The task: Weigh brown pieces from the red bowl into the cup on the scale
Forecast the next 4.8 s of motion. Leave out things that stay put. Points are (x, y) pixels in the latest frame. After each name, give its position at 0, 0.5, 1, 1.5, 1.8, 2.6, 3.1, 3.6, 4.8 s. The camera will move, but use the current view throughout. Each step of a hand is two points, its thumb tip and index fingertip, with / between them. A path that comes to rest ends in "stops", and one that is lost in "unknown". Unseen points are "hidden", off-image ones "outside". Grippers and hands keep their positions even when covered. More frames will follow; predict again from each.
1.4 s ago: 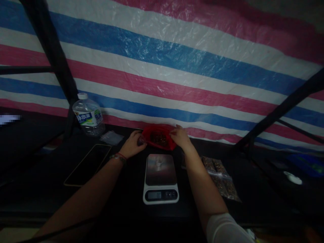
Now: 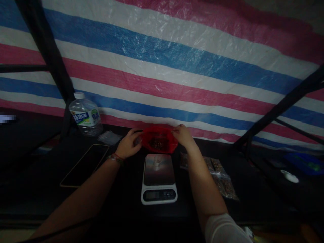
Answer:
small clear cup: (157, 163) (157, 163) (157, 160) (152, 147) (152, 145) (151, 144) (149, 142) (148, 142) (152, 144)
small clear bag of brown pieces: (138, 141) (122, 155) stops
left hand: (141, 144)/(145, 134) (144, 147)/(145, 142) (158, 166)/(157, 157) (154, 151)/(150, 149) (154, 149)/(150, 148) (155, 147)/(151, 145) (151, 144)/(148, 141) (150, 146)/(147, 139) (154, 148)/(153, 144)
right hand: (171, 132)/(170, 134) (157, 145)/(152, 143) (155, 146)/(151, 145) (157, 145)/(153, 145) (156, 140)/(152, 137) (155, 142)/(150, 142) (158, 141)/(153, 142) (151, 148)/(147, 143) (158, 148)/(155, 148)

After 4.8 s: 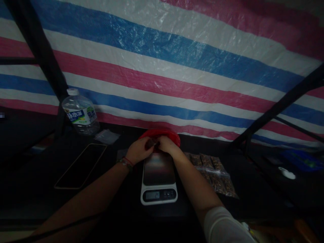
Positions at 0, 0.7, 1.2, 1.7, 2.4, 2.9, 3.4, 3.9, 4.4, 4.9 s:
left hand: (153, 147)/(153, 143) (153, 145)/(149, 142) (152, 145)/(149, 139) (150, 144)/(147, 136) (150, 144)/(148, 137) (151, 145)/(149, 137) (151, 145)/(150, 138) (152, 146)/(150, 139) (152, 145)/(152, 138) (153, 145)/(152, 137)
right hand: (157, 146)/(154, 147) (152, 138)/(149, 137) (158, 135)/(150, 133) (152, 147)/(148, 144) (156, 147)/(154, 143) (154, 148)/(151, 148) (155, 147)/(151, 146) (157, 143)/(154, 143) (152, 139)/(149, 137) (152, 140)/(150, 138)

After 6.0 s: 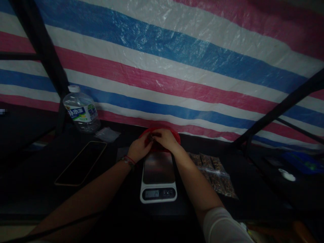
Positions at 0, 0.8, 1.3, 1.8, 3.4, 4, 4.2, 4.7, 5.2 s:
small clear cup: (150, 138) (155, 137) (156, 149) (157, 164) (157, 164) (157, 162) (158, 160) (161, 138) (157, 140)
small clear bag of brown pieces: (122, 153) (122, 153) (122, 153) hidden (148, 145) (141, 138) (142, 137) (149, 142) (151, 142)
left hand: (152, 142)/(150, 133) (152, 143)/(149, 130) (140, 138)/(135, 138) unknown

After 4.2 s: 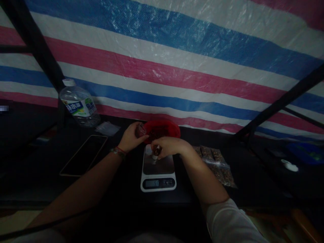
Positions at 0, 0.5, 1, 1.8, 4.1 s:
small clear cup: (157, 152) (159, 130) (155, 133) (156, 154) (156, 155)
small clear bag of brown pieces: (141, 130) (147, 134) (148, 134) (139, 148) hidden
left hand: (148, 135)/(142, 124) (152, 140)/(150, 130) (153, 141)/(151, 129) (146, 151)/(147, 144) (159, 138)/(158, 139)
right hand: (159, 160)/(153, 154) (158, 137)/(151, 126) (153, 136)/(147, 130) (157, 162)/(154, 149) (162, 136)/(157, 134)

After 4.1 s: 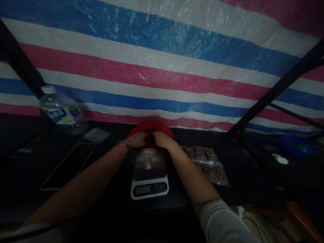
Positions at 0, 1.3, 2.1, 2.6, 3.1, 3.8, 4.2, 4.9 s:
small clear cup: (148, 159) (145, 160) (133, 137) (141, 141) stops
left hand: (150, 142)/(150, 142) (149, 169)/(152, 154) (137, 139)/(137, 132) (143, 145)/(145, 138) (144, 142)/(144, 138) (142, 142)/(142, 134) (140, 142)/(141, 136) (141, 143)/(142, 138)
right hand: (153, 139)/(149, 138) (143, 145)/(140, 146) (144, 145)/(141, 145) (150, 137)/(146, 136) (141, 138)/(137, 137) (153, 134)/(147, 136) (153, 147)/(149, 146) (153, 144)/(149, 146)

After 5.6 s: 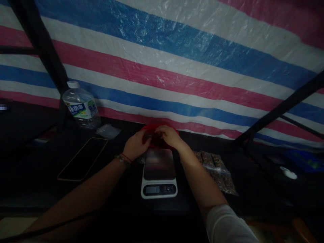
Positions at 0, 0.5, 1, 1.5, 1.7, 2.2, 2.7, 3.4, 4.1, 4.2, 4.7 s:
left hand: (150, 139)/(150, 131) (148, 136)/(147, 128) (146, 135)/(144, 128) (146, 135)/(145, 128) (146, 135)/(144, 128) (146, 135)/(144, 128) (147, 137)/(145, 129) (154, 144)/(153, 138) (151, 142)/(152, 136) stops
right hand: (163, 134)/(153, 134) (154, 136)/(152, 135) (146, 140)/(142, 138) (146, 139)/(142, 138) (145, 138)/(140, 137) (148, 143)/(146, 141) (150, 138)/(147, 139) (154, 139)/(148, 139) (159, 139)/(154, 139) (157, 142)/(153, 142) (152, 146)/(149, 144)

